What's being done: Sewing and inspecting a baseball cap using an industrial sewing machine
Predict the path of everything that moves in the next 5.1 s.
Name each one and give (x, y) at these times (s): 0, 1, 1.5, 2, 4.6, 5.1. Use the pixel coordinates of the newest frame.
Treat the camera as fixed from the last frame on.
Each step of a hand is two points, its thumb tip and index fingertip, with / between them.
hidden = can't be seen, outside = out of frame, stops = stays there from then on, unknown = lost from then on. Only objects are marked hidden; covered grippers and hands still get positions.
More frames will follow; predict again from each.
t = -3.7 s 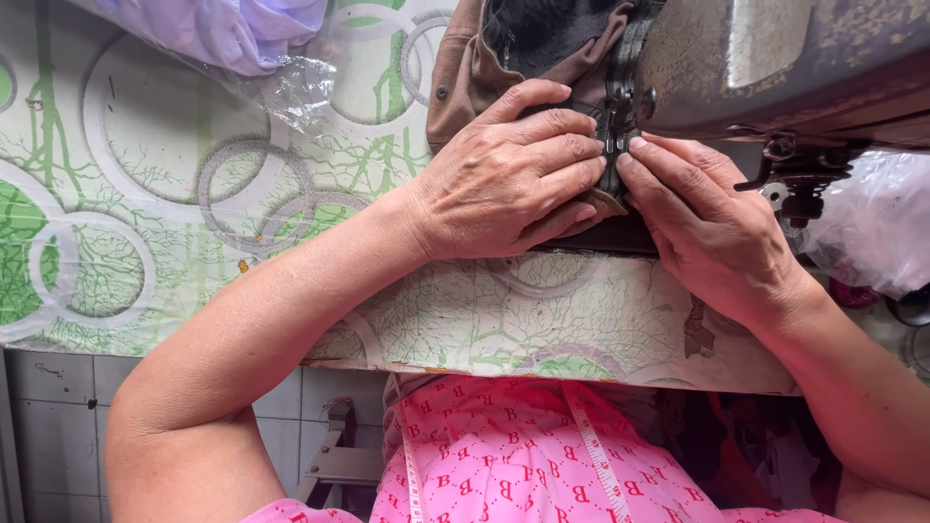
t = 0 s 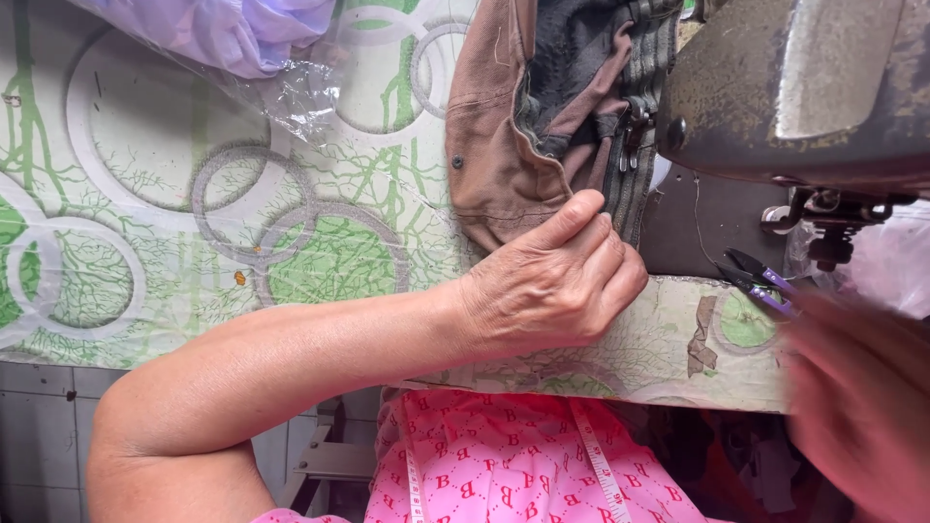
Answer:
brown baseball cap: (559, 109) (553, 96) (554, 90) (552, 87) (538, 91) (418, 212)
left hand: (620, 252)/(612, 257) (589, 291)/(582, 188) (598, 299)/(594, 170) (602, 277)/(603, 175) (594, 194)/(566, 229) (496, 383)/(499, 397)
right hand: (803, 352)/(779, 306) (642, 244)/(628, 231) (648, 241)/(630, 231) (641, 245)/(630, 232) unknown

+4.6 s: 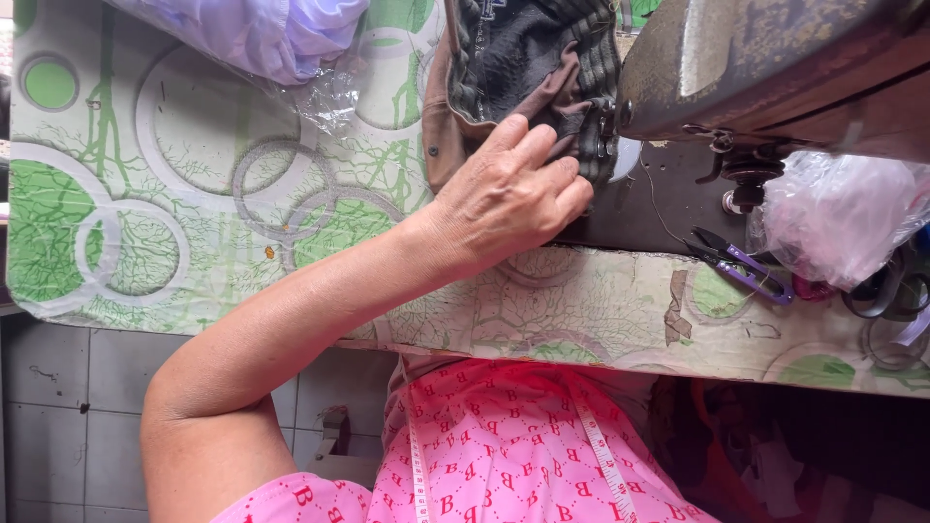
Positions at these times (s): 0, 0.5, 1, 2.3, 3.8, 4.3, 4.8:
brown baseball cap: (523, 80) (424, 183) (436, 259) (448, 303) (414, 358) (382, 400) (350, 365)
purple and black thread snips: (741, 266) (741, 266) (741, 266) (741, 266) hidden hidden (453, 419)
left hand: (573, 166)/(550, 198) (492, 336)/(494, 347) (499, 180)/(505, 179) (507, 183)/(515, 202) (488, 312)/(461, 301) (391, 339)/(406, 345) (258, 322)/(258, 310)

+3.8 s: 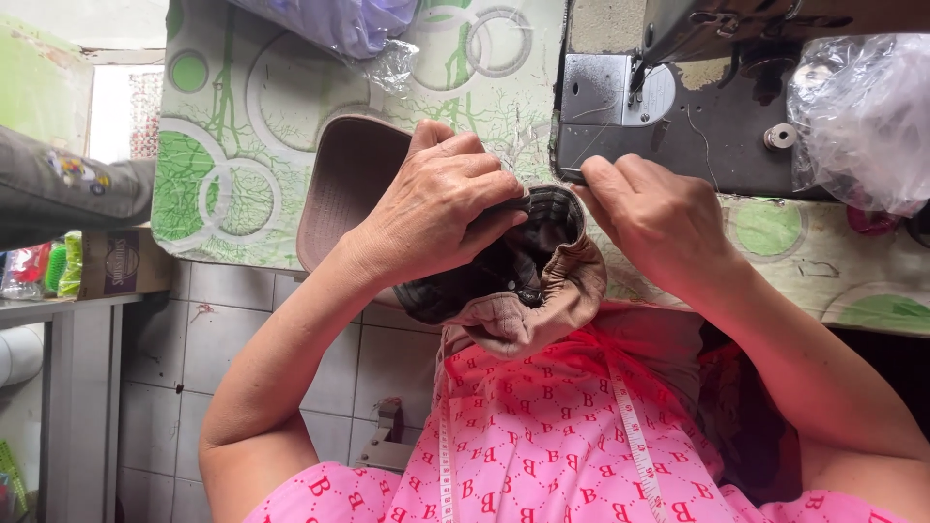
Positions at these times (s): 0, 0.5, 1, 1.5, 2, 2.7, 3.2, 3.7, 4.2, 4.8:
brown baseball cap: (465, 254) (438, 267) (411, 255) (376, 304) (357, 493) (433, 471) (431, 456) (406, 433) (417, 431) (400, 419)
purple and black thread snips: hidden hidden (500, 328) (574, 357) (486, 376) (508, 353) (565, 367) (505, 337) (517, 352) (578, 307)
left hand: (530, 212)/(505, 204) (447, 166)/(458, 177) (341, 211)/(343, 189) (381, 281)/(379, 256) (358, 454)/(366, 448) (449, 450)/(471, 439) (443, 416)/(451, 425) (406, 392)/(408, 383) (431, 401)/(431, 385) (399, 389)/(395, 395)
right hand: (580, 183)/(601, 186) (562, 190)/(565, 165) (521, 312)/(486, 304) (501, 343)/(504, 307) (455, 400)/(435, 393) (467, 393)/(470, 384) (520, 381)/(529, 394) (465, 343)/(471, 344) (469, 363)/(472, 366) (529, 338)/(546, 295)

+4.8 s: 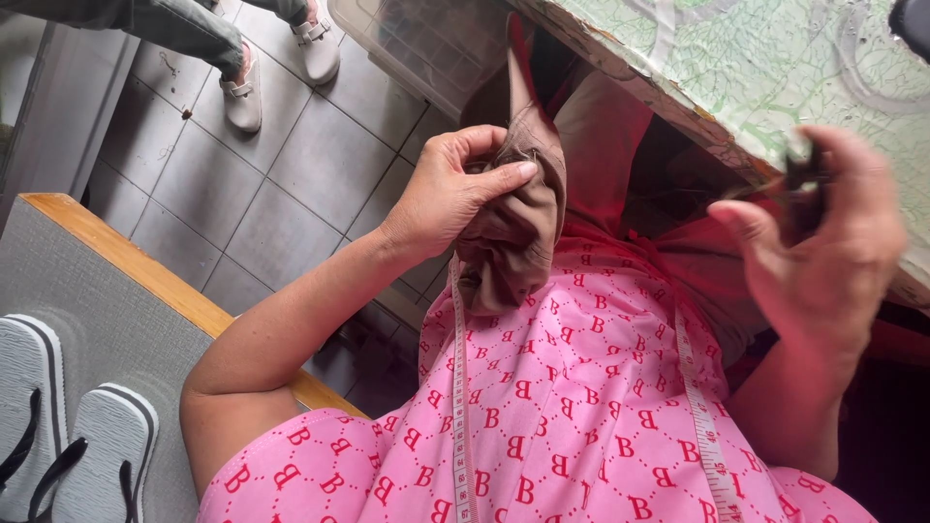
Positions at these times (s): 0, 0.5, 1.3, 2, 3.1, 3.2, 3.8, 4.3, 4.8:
brown baseball cap: (516, 203) (523, 230) (518, 229) (528, 229) (524, 233) (524, 233) (525, 233) (526, 233) (534, 245)
purple and black thread snips: (802, 189) (604, 208) (586, 201) (609, 208) (594, 207) (594, 208) (634, 217) (671, 224) (615, 214)
left hand: (537, 169)/(528, 174) (545, 196)/(559, 183) (544, 201)/(562, 184) (549, 202)/(564, 205) (547, 200)/(554, 194) (547, 201)/(555, 195) (546, 196)/(550, 195) (547, 217)/(550, 196) (536, 247)/(548, 227)
right hand: (718, 195)/(782, 152) (583, 207)/(593, 199) (570, 203)/(584, 198) (558, 194)/(571, 165) (563, 208)/(578, 208) (563, 209)/(577, 210) (572, 193)/(578, 213) (640, 205)/(640, 210) (570, 219)/(562, 199)

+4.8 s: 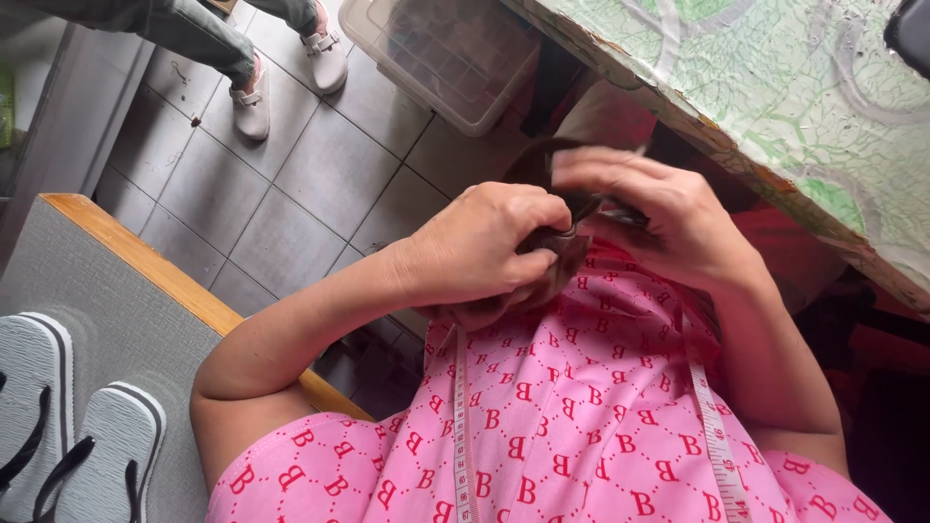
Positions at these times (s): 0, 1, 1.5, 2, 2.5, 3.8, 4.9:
brown baseball cap: (545, 244) (634, 207) (605, 195) (596, 197) (599, 200) (589, 209) (608, 239)
purple and black thread snips: (625, 214) (765, 253) (711, 258) (688, 270) (698, 276) (644, 273) (749, 224)
left hand: (547, 246)/(559, 226) (653, 249)/(640, 248) (650, 278)/(633, 284) (623, 266)/(630, 260) (586, 260)/(608, 244) (412, 88)/(415, 85) (586, 257)/(572, 229)
right hand: (581, 218)/(574, 198) (710, 248)/(714, 232) (670, 246)/(672, 247) (656, 265)/(662, 266) (680, 287)/(691, 251) (634, 292)/(637, 254) (698, 229)/(687, 225)

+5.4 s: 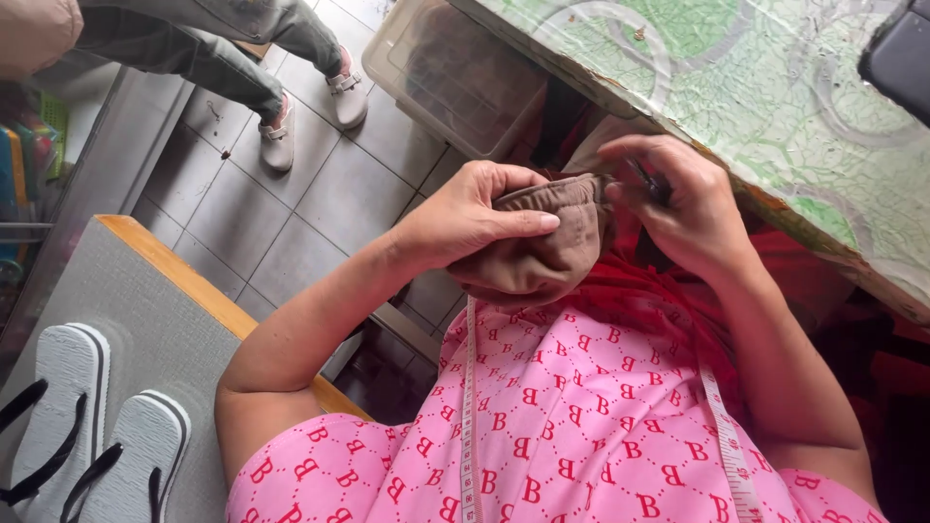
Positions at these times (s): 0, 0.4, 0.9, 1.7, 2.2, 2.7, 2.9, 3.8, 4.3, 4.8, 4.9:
brown baseball cap: (541, 240) (534, 244) (527, 256) (536, 261) (538, 261) (544, 261) (546, 258) (562, 211) (574, 206) stops
purple and black thread snips: (650, 183) (619, 238) (606, 235) (632, 218) (617, 231) (637, 236) (645, 238) (766, 226) (700, 268) (691, 277) (688, 276)
left hand: (558, 230)/(567, 213) (556, 205)/(570, 218) (565, 211)/(575, 233) (571, 223)/(582, 228) (576, 228)/(586, 230) (570, 232)/(582, 232) (582, 253)/(579, 244) (634, 236)/(617, 261) (639, 259)/(626, 277) (639, 278)/(630, 284) (638, 280)/(630, 284)
right hand: (609, 186)/(610, 157) (593, 250)/(591, 236) (581, 243)/(586, 233) (604, 226)/(609, 217) (587, 229)/(597, 223) (615, 214)/(614, 223) (588, 246)/(597, 208) (707, 211)/(743, 202) (669, 278)/(685, 253) (655, 280)/(662, 258) (655, 279)/(660, 260)

